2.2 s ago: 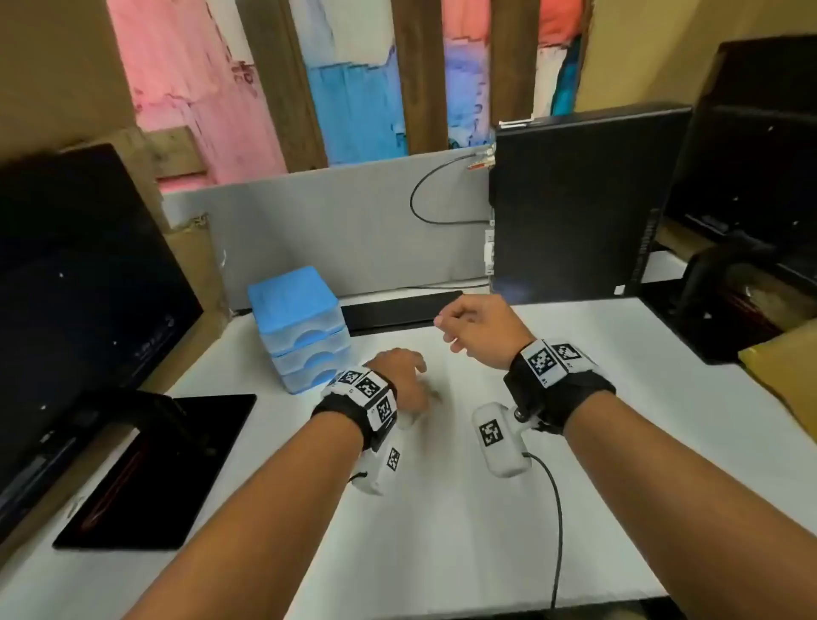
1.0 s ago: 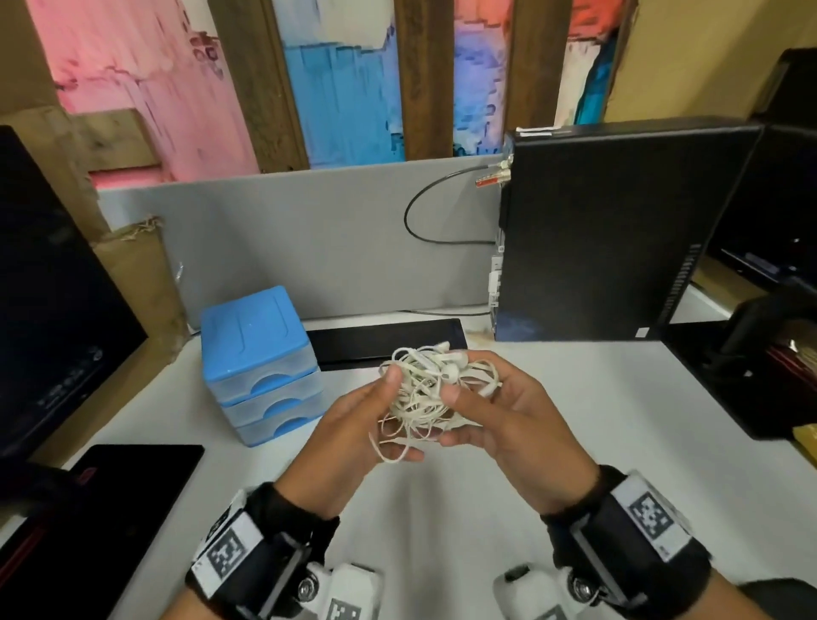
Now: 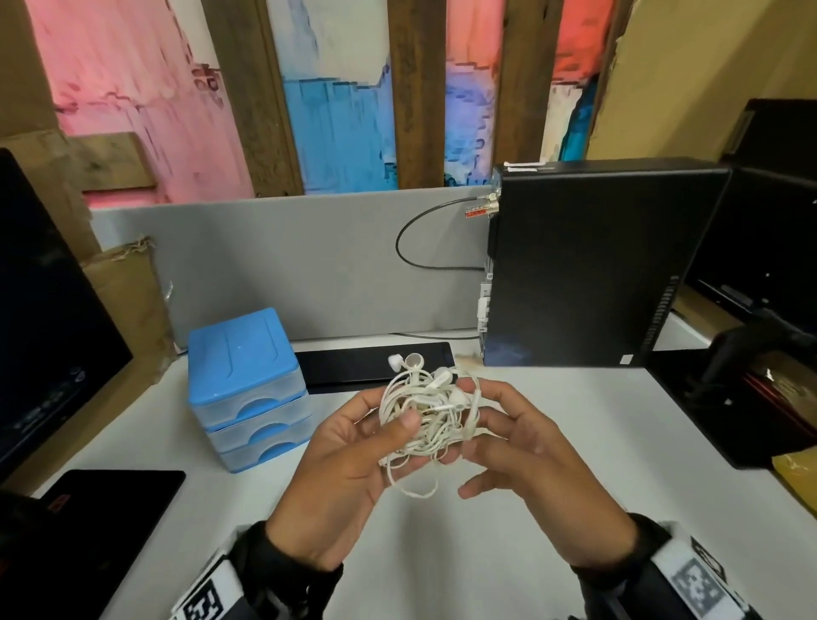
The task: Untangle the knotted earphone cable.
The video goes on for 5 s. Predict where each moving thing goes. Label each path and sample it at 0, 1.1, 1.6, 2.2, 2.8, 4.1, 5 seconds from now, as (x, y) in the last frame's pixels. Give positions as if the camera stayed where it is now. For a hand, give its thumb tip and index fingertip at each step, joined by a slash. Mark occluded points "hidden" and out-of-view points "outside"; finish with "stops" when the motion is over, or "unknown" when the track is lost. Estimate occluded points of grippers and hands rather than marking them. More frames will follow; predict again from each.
tangled white earphones: (428, 415) (450, 451) (462, 446) (427, 416) (490, 426) (456, 411) (476, 392)
left hand: (412, 417)/(425, 393) (442, 439)/(453, 421) (448, 439)/(451, 408) (408, 400)/(421, 393) (455, 434)/(445, 383) (439, 396)/(460, 399) (455, 424)/(459, 384)
right hand: (466, 451)/(450, 391) (480, 429)/(462, 411) (480, 417)/(480, 421) (449, 477)/(455, 421) (522, 425)/(513, 387) (487, 438)/(493, 392) (509, 430)/(508, 421)

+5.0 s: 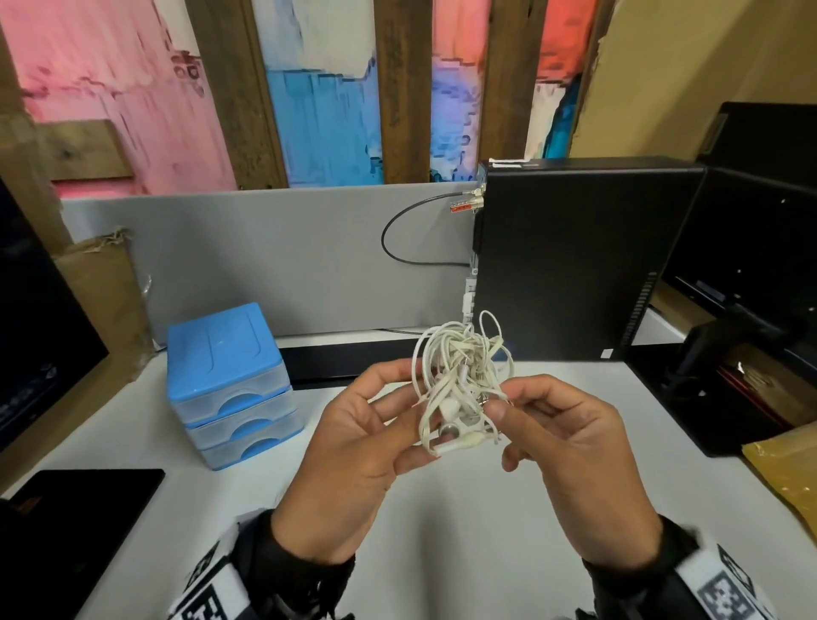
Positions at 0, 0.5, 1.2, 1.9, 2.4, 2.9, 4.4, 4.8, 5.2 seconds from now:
tangled white earphones: (460, 381) (467, 422) (435, 447) (407, 413) (410, 424) (391, 415) (457, 402) (450, 402) (436, 398)
left hand: (439, 413)/(443, 374) (440, 426)/(406, 424) (427, 427)/(456, 404) (409, 379)/(435, 384) (412, 402)/(404, 398) (389, 396)/(392, 400) (438, 412)/(443, 375) (442, 430)/(435, 370) (448, 422)/(428, 369)
right hand: (492, 418)/(491, 409) (504, 382)/(525, 354) (545, 364)/(556, 328) (457, 455)/(451, 425) (476, 443)/(496, 456) (505, 389)/(496, 425) (478, 424)/(483, 444) (466, 441)/(472, 455) (461, 437)/(458, 444)

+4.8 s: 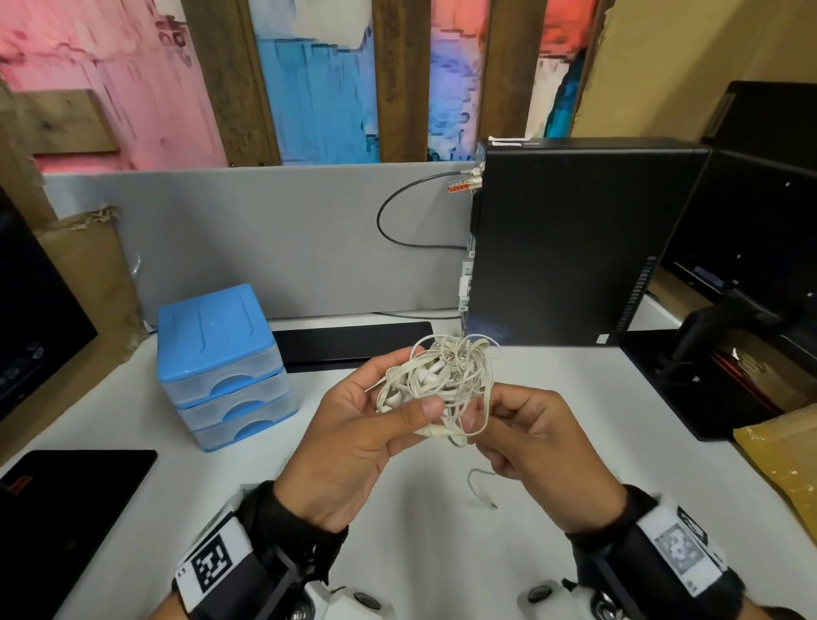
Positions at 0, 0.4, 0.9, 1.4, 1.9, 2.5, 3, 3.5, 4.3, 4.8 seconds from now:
tangled white earphones: (443, 384) (429, 380) (429, 382) (433, 388) (434, 398) (436, 389) (446, 405) (434, 394) (433, 400) (438, 405)
left hand: (434, 411)/(429, 352) (441, 403)/(422, 350) (422, 392)/(426, 361) (434, 386)/(433, 370) (417, 384)/(419, 412) (427, 383)/(445, 398) (431, 409)/(462, 400) (426, 390)/(450, 380) (421, 394)/(453, 378) (428, 401)/(450, 378)
right hand: (459, 422)/(465, 436) (454, 418)/(451, 425) (446, 425)/(448, 430) (470, 422)/(460, 426) (451, 415)/(452, 421) (456, 416)/(449, 417) (465, 413)/(481, 438) (468, 419)/(479, 433) (451, 432)/(455, 440) (480, 399)/(480, 380)

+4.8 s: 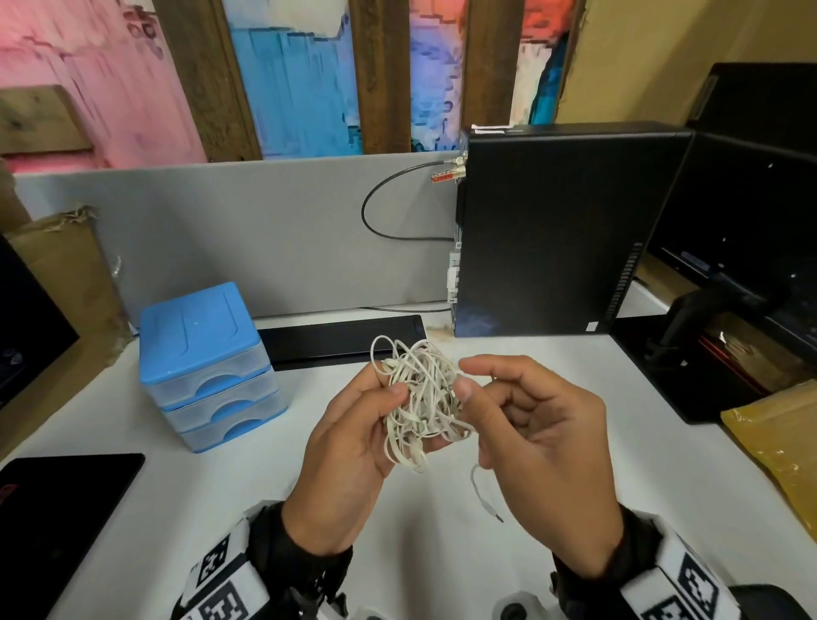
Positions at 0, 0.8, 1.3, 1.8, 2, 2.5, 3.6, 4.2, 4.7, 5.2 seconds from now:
tangled white earphones: (421, 398) (424, 391) (439, 400) (424, 397) (416, 390) (411, 406) (423, 439) (421, 447) (418, 425) (417, 435)
left hand: (412, 394)/(435, 371) (405, 387)/(418, 380) (413, 401)/(413, 412) (401, 395)/(402, 402) (390, 389)/(394, 393) (390, 392)/(388, 403) (439, 409)/(445, 392) (447, 417)/(449, 405) (424, 409)/(435, 385) (424, 445)/(430, 412)
right hand: (462, 390)/(462, 371) (492, 364)/(498, 368) (486, 370)/(481, 375) (506, 350)/(502, 369) (573, 313)/(559, 327) (466, 415)/(459, 417) (458, 382)/(467, 384) (464, 442)/(451, 442) (478, 375)/(476, 385) (516, 371)/(514, 373)

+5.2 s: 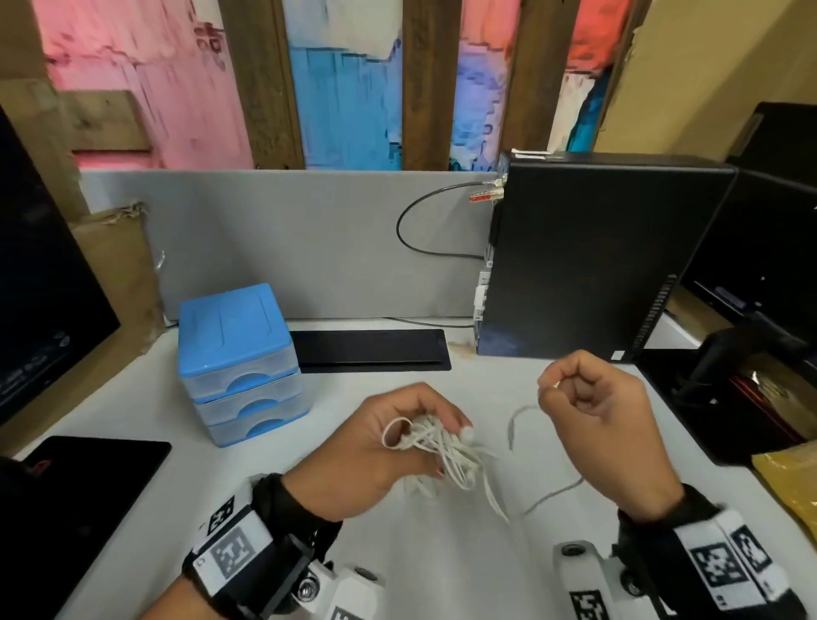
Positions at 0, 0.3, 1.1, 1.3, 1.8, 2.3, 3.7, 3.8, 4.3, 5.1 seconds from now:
tangled white earphones: (446, 450) (416, 408) (430, 414) (438, 431) (444, 457) (453, 458) (443, 444) (449, 447) (446, 439) (436, 442)
left hand: (454, 461)/(463, 428) (419, 421)/(414, 396) (445, 437)/(437, 401) (433, 413)/(445, 407) (453, 405)/(442, 424) (461, 433)/(448, 419) (444, 424)/(446, 406) (444, 427)/(448, 411) (438, 424)/(443, 412) (430, 423)/(418, 418)
right hand: (546, 394)/(545, 397) (479, 423)/(476, 433) (473, 414)/(466, 425) (481, 414)/(471, 414) (468, 426)/(450, 423) (492, 431)/(473, 449) (456, 449)/(453, 452) (470, 453)/(462, 457) (469, 431)/(487, 411) (457, 447)/(465, 453)

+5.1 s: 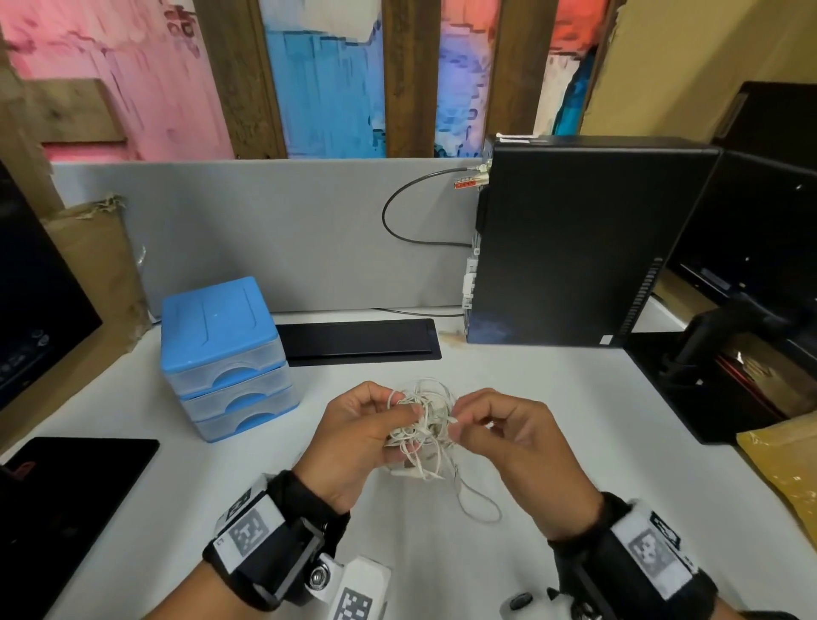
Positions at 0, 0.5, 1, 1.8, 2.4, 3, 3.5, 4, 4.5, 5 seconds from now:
tangled white earphones: (424, 430) (409, 409) (376, 382) (422, 403) (366, 358) (405, 376) (416, 398) (441, 425) (442, 403) (437, 384)
left hand: (418, 412)/(406, 407) (401, 399)/(384, 402) (366, 376)/(349, 376) (417, 396)/(404, 389) (358, 349)/(336, 350) (396, 368)/(380, 370) (400, 379)/(399, 377) (433, 426)/(450, 391) (434, 399)/(439, 433) (433, 386)/(429, 339)
right hand: (445, 434)/(452, 440) (459, 421)/(444, 430) (515, 387)/(465, 367) (448, 407)/(437, 439) (481, 391)/(480, 360) (404, 473)/(410, 413) (437, 430)/(431, 429) (465, 402)/(473, 415) (489, 386)/(475, 385) (484, 389)/(484, 401)

